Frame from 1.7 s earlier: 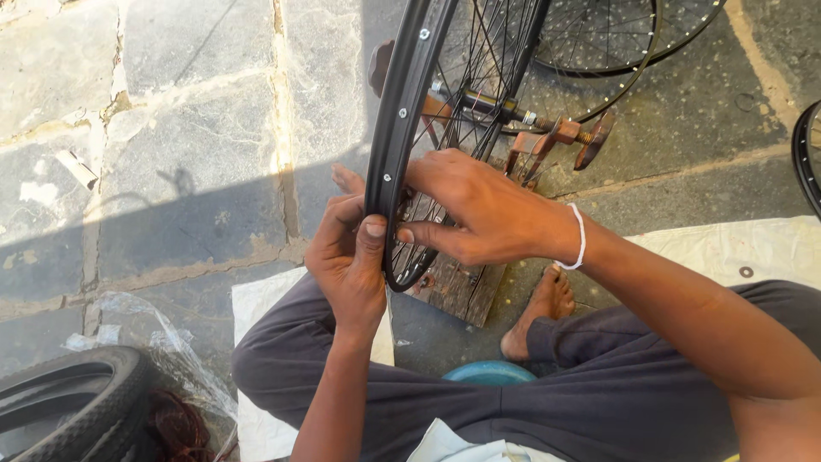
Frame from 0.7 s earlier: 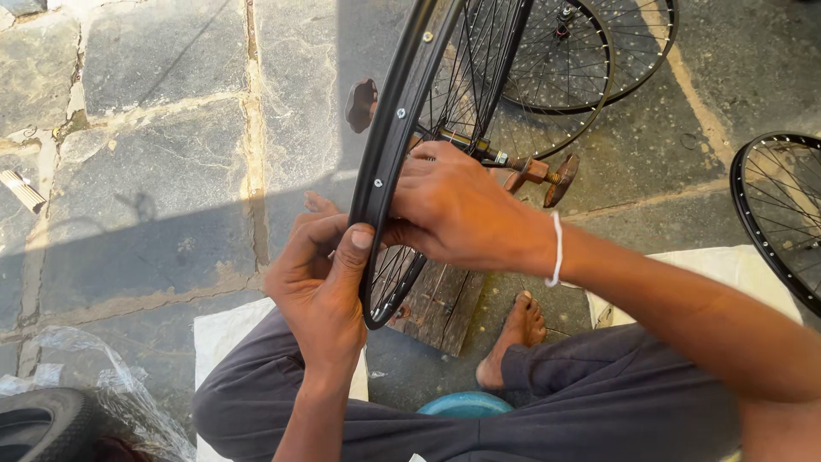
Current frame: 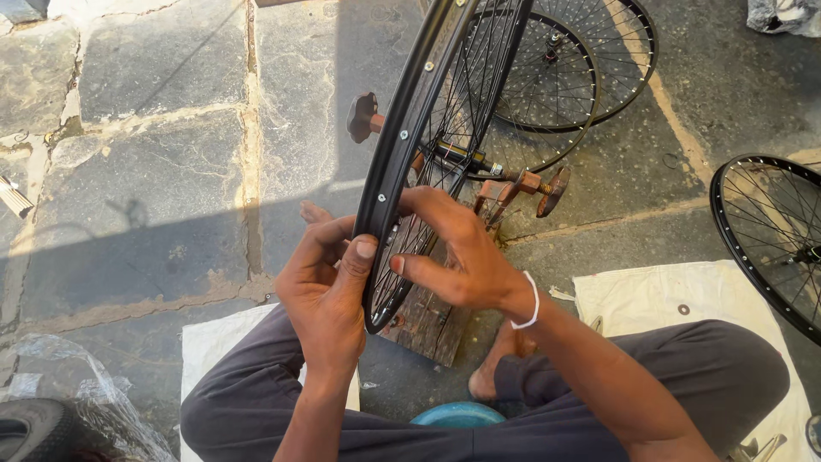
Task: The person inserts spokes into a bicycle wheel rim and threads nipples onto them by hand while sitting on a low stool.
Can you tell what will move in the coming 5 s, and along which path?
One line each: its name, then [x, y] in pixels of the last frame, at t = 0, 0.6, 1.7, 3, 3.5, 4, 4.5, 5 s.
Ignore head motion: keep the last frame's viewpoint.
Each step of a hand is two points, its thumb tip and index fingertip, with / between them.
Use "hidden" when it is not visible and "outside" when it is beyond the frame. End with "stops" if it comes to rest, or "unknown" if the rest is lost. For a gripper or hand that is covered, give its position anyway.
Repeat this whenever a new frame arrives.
black spoked bicycle wheel: [444, 149] [444, 149] [409, 176] [347, 210] [368, 212] [363, 216] [437, 242] [383, 231]
round silver spoke wrench: hidden hidden [449, 274] [443, 292] [441, 291] stops
left hand: [368, 240]/[365, 222] [369, 239]/[365, 233] [315, 311]/[332, 312] [425, 339]/[419, 349] [423, 336]/[397, 314] [410, 326]/[399, 312] [390, 270]/[354, 243] [396, 328]/[373, 318]
right hand: [398, 257]/[385, 217] [381, 240]/[375, 219] [450, 275]/[453, 269] [441, 302]/[442, 296] [439, 302]/[440, 295] stops

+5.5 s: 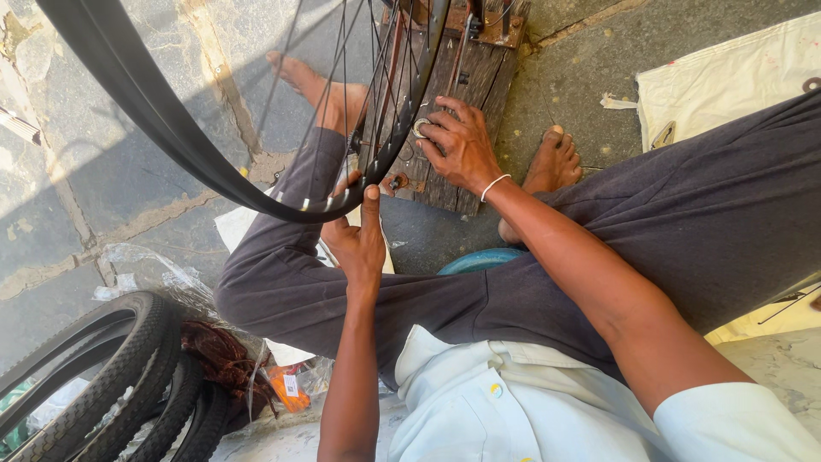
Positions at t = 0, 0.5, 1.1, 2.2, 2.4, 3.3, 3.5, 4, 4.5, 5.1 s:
black spoked bicycle wheel: [276, 64] [280, 49] outside [284, 4] [324, 16] [307, 51] [299, 56] [297, 58] [255, 69] [292, 59]
round silver spoke wrench: [422, 128] [401, 132] hidden [421, 44] [418, 109] [414, 127] stops
left hand: [376, 188]/[357, 174] [264, 245]/[273, 210] [191, 147]/[214, 126] [222, 200]/[271, 165] [306, 181]/[320, 170] [376, 176]/[355, 163] [378, 176]/[349, 160] [371, 178]/[355, 161] [231, 201]/[197, 178] [352, 182]/[327, 174]
right hand: [421, 143]/[424, 133] [401, 154]/[404, 133] [232, 143]/[170, 82] [414, 58]/[420, 58] [419, 113]/[423, 101] [414, 142]/[414, 128] stops

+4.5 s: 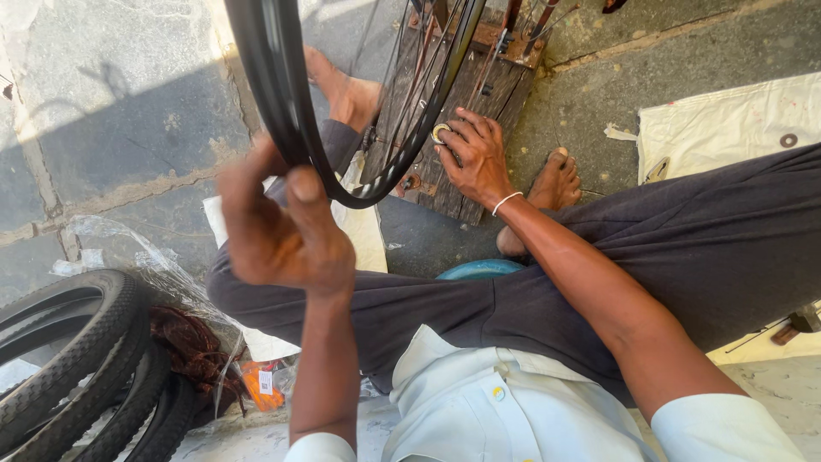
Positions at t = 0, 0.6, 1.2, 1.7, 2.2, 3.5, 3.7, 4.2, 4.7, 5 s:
black spoked bicycle wheel: [359, 54] [353, 50] [347, 53] [365, 30] outside outside [429, 2] outside outside [445, 6]
round silver spoke wrench: [441, 133] [440, 133] [441, 133] [419, 146] [337, 99] [526, 129] [511, 145] [487, 156] [431, 184] [400, 182]
left hand: [310, 183]/[277, 155] [392, 180]/[367, 169] [402, 177]/[387, 164] [323, 209]/[330, 187] [298, 144]/[302, 118] [369, 94]/[365, 94] [389, 93]/[384, 96] [401, 93]/[392, 101] stops
right hand: [438, 148]/[441, 135] [441, 149]/[442, 136] [439, 149]/[441, 136] [421, 166]/[423, 145] [342, 147]/[317, 73] [524, 141]/[527, 131] [513, 157]/[514, 152] [491, 164]/[492, 162] [431, 193]/[432, 198] [379, 196]/[401, 190]

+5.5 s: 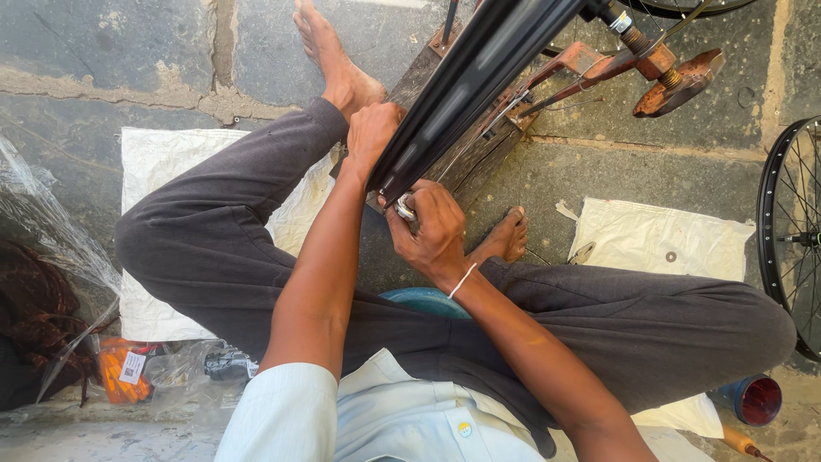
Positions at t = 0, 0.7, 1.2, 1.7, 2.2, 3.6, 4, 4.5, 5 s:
black spoked bicycle wheel: [488, 67] [484, 66] [496, 70] [476, 67] [467, 65] [629, 2] [722, 7] [508, 28] [427, 53]
round silver spoke wrench: [405, 207] [412, 196] [447, 239] [403, 236] [411, 211] hidden [526, 144] [549, 131] hidden
left hand: [414, 115]/[405, 124] [413, 118]/[400, 125] [424, 103]/[394, 78] [441, 120]/[403, 46] [424, 136]/[407, 85] [422, 171]/[416, 158] [513, 127]/[497, 87] [342, 161]/[384, 153] [383, 186]/[391, 191]
right hand: [386, 203]/[407, 208] [400, 196]/[416, 191] [407, 221]/[448, 246] [383, 221]/[410, 236] [396, 202]/[414, 208] [454, 206]/[434, 116] [487, 126]/[544, 106] [543, 132]/[532, 140] [447, 141]/[463, 182]

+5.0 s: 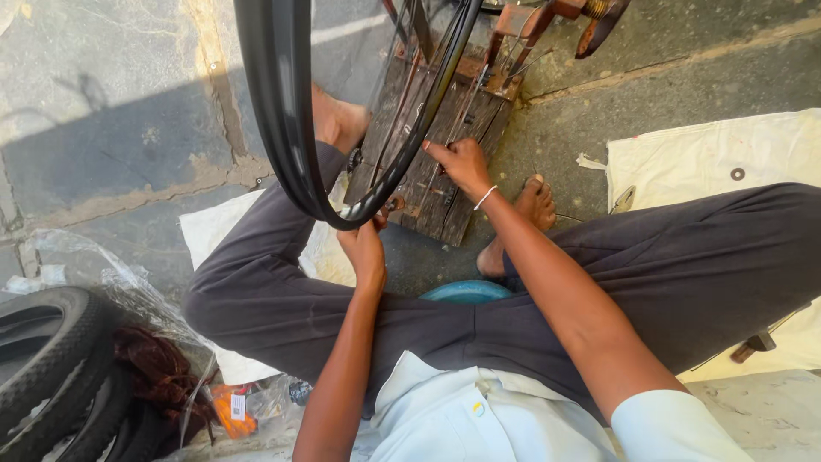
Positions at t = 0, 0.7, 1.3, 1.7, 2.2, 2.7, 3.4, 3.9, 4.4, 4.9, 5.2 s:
black spoked bicycle wheel: [362, 62] [337, 73] [336, 77] [339, 77] [385, 88] [362, 95] [339, 94] [363, 99] [346, 88] stops
left hand: [365, 194]/[377, 196] [403, 197]/[375, 175] [399, 198]/[384, 178] [394, 200]/[381, 184] [347, 167]/[267, 108] [316, 224]/[206, 190] [386, 207]/[367, 194] [337, 209]/[279, 178] [382, 208]/[347, 193] [387, 207]/[367, 193] [362, 213]/[344, 201]
right hand: [412, 133]/[443, 166] [426, 146]/[458, 165] [424, 145]/[454, 165] stops

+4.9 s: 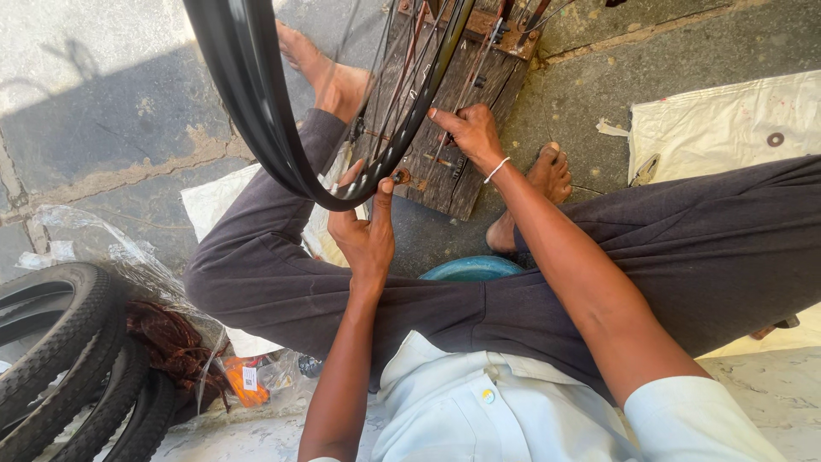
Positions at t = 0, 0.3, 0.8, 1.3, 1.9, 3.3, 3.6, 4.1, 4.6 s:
black spoked bicycle wheel: [336, 54] [333, 49] [343, 42] [334, 46] [354, 11] outside outside outside outside
round silver spoke wrench: hidden hidden hidden hidden [455, 115] hidden outside hidden hidden
left hand: [387, 182]/[364, 166] [355, 190]/[336, 177] [346, 177]/[299, 158] [391, 180]/[370, 161] [303, 217]/[303, 188] outside [220, 90]/[231, 39] [339, 175]/[355, 170] [382, 166]/[395, 168]
right hand: [423, 106]/[452, 136] [424, 107]/[455, 136] [425, 108]/[460, 134] [425, 108]/[459, 135] [435, 118]/[462, 106] [289, 81]/[300, 11] outside [430, 111]/[470, 139] [424, 99]/[456, 135]

